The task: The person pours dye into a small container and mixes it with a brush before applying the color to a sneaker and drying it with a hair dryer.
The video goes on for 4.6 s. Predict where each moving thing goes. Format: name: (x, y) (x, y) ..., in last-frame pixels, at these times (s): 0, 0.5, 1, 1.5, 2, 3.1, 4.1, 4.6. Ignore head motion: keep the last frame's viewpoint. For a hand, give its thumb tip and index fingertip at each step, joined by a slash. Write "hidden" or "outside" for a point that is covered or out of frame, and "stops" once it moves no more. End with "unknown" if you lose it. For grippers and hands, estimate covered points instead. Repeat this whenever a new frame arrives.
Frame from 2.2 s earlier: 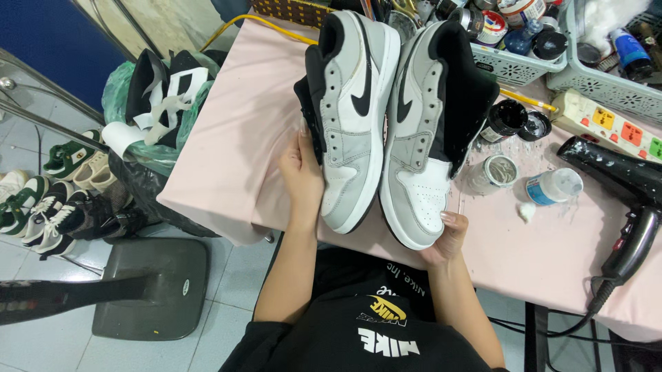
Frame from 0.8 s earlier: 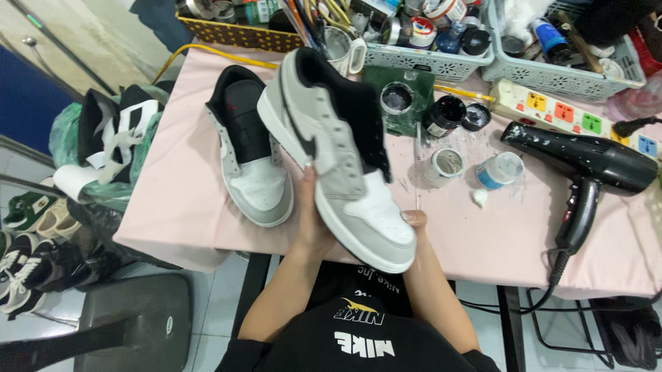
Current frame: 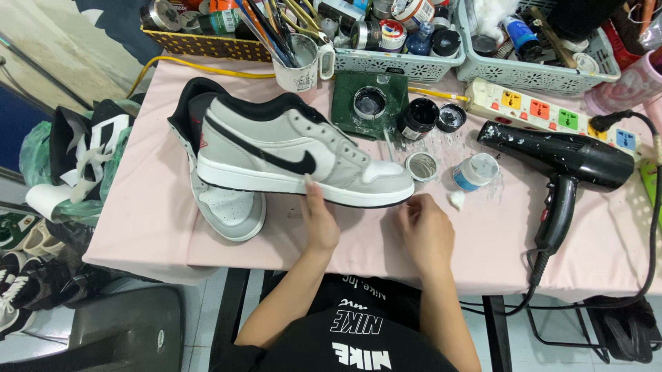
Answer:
grey and white sneaker with black swoosh: (295, 153) (285, 156) (289, 159) (287, 160) (284, 160) (273, 157) (273, 144) (264, 143)
thin paintbrush: (396, 173) (490, 207) (483, 210) (473, 215) (485, 215) (495, 209) (381, 165) (381, 165)
black paint-spattered hair dryer: (563, 165) (563, 165) (563, 165) (563, 165) (563, 165) (563, 165) (559, 161) (596, 169)
left hand: (309, 185)/(308, 171) (292, 191)/(294, 171) (296, 192)/(294, 172) (289, 194)/(294, 171) (285, 196)/(287, 174) (269, 195)/(275, 165) (287, 183)/(287, 160) (276, 180)/(273, 157)
right hand: (402, 206)/(411, 203) (505, 217)/(502, 216) (507, 217)/(494, 222) (498, 211)/(487, 216) (514, 206)/(501, 216) (516, 218)/(511, 214) (531, 199)/(582, 190) (558, 217)/(580, 217)

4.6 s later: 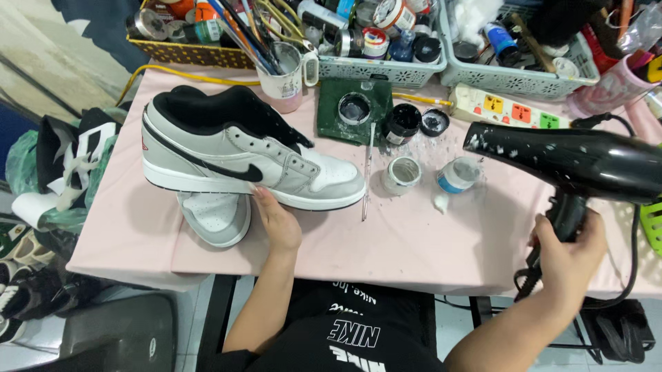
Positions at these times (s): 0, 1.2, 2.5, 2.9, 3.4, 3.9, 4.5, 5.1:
black paint-spattered hair dryer: (574, 170) (536, 245) (541, 258) (542, 265) (542, 261) (543, 267) (542, 248) (533, 237)
left hand: (258, 191)/(256, 166) (251, 196)/(251, 170) (243, 198)/(246, 176) (243, 199)/(249, 175) (242, 199)/(249, 174) (241, 200)/(242, 174) (245, 194)/(247, 174) (241, 198)/(245, 178)
right hand: (539, 218)/(561, 218) (527, 250)/(623, 271) (546, 252)/(595, 249) (550, 257)/(602, 256) (549, 259)/(598, 258) (550, 258)/(600, 271) (539, 258)/(608, 267) (524, 246)/(611, 285)

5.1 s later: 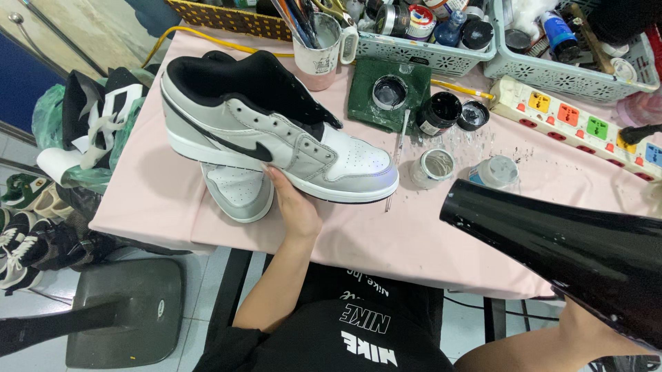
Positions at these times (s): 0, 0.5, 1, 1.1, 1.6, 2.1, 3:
grey and white sneaker with black swoosh: (271, 131) (272, 129) (286, 129) (291, 128) (304, 127) (317, 126) (323, 123)
black paint-spattered hair dryer: (583, 255) (612, 192) (607, 185) (598, 186) (605, 186) stops
left hand: (271, 172)/(274, 151) (265, 168)/(275, 142) (276, 167)/(282, 140) (277, 163)/(285, 137) (287, 159)/(292, 135) (312, 166)/(322, 143) (322, 154)/(320, 133)
right hand: (563, 261)/outside (597, 250)/(622, 249) (580, 226)/(606, 227) (575, 225)/(598, 225) (561, 214)/(575, 200) (435, 183)/(400, 173) (359, 233)/(403, 190)

